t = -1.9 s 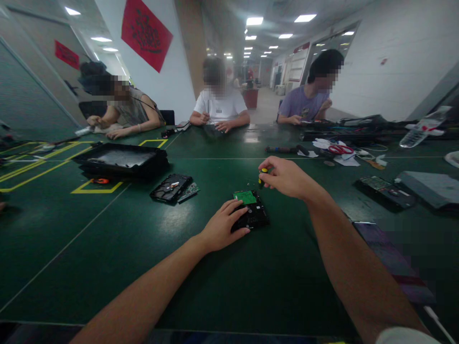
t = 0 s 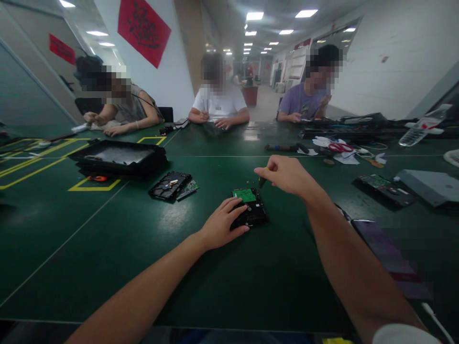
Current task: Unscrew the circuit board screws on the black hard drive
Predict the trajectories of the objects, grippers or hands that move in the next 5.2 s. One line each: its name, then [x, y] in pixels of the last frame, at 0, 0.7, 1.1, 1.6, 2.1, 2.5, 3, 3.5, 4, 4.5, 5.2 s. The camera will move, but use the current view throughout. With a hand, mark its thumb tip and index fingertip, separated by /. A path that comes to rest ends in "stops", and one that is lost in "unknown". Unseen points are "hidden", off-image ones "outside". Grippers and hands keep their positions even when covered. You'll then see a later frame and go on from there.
right hand: [256, 169]/[268, 175] [259, 170]/[256, 168] [259, 168]/[254, 169] [256, 172]/[258, 173] [259, 170]/[254, 168] [258, 170]/[258, 171] [259, 169]/[256, 172] [261, 170]/[255, 170] [256, 172]/[261, 172] [256, 172]/[258, 173] [256, 171]/[256, 173]

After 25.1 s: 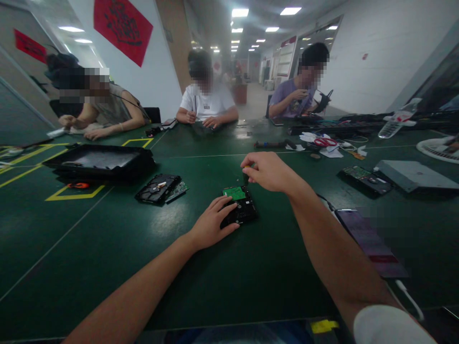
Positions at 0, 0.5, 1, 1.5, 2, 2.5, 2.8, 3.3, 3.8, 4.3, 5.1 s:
yellow and black screwdriver: [246, 177] [244, 176] [242, 179] [243, 178] [243, 176] [248, 173] [251, 175] [252, 175] [251, 173] [245, 177] [231, 174]
left hand: [237, 225]/[240, 204] [238, 225]/[239, 204] [238, 225]/[240, 203] [238, 225]/[240, 204] [237, 225]/[240, 203] [237, 224]/[239, 203] [238, 221]/[236, 198] [252, 218]/[235, 194] [250, 170]/[257, 164] [247, 171]/[253, 167] [234, 171]/[236, 166]
right hand: [246, 169]/[242, 171] [242, 168]/[240, 170] [240, 170]/[238, 172] [243, 169]/[240, 171] [243, 169]/[240, 170] [249, 170]/[244, 163] [252, 180]/[247, 162] [250, 181]/[254, 162] [247, 179]/[255, 161] [224, 218]/[241, 194] [251, 221]/[243, 191]

